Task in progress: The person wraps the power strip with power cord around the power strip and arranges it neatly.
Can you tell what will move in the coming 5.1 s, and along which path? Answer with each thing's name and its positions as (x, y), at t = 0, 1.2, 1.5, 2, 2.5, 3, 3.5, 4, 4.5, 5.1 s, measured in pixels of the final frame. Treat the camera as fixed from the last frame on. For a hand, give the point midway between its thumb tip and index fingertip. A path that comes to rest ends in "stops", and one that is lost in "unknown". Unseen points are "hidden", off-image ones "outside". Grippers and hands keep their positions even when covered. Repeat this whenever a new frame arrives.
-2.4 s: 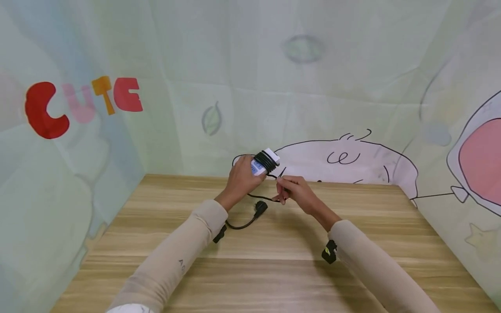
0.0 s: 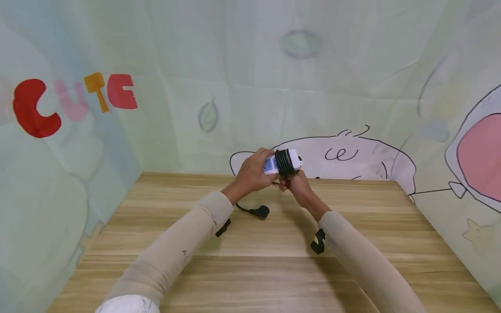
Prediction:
white power strip with black cord: (282, 162) (266, 171) (268, 175) (269, 185) (278, 179) (271, 160) (267, 166) (271, 168) (269, 168) (270, 177)
left hand: (267, 164) (250, 171) (252, 175) (255, 183) (264, 179) (257, 164) (254, 169) (256, 170) (253, 170) (254, 178)
right hand: (274, 174) (270, 190) (270, 187) (265, 178) (269, 163) (276, 170) (263, 184) (262, 189) (260, 193) (269, 201)

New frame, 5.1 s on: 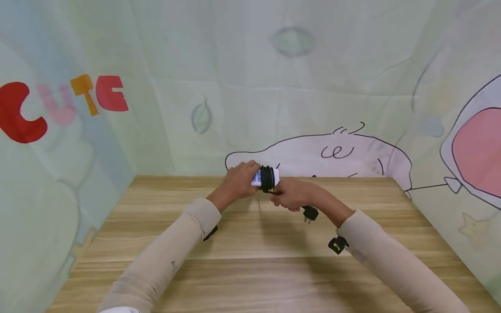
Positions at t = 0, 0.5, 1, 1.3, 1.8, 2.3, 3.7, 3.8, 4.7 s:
white power strip with black cord: (265, 177) (271, 193) (270, 191) (266, 185) (264, 189) (267, 185) (263, 185) stops
left hand: (250, 178) (258, 191) (256, 191) (252, 187) (249, 189) (253, 187) (248, 185) stops
right hand: (264, 202) (264, 179) (269, 176) (269, 177) (268, 182) (269, 186) (271, 185) (269, 182) (264, 179)

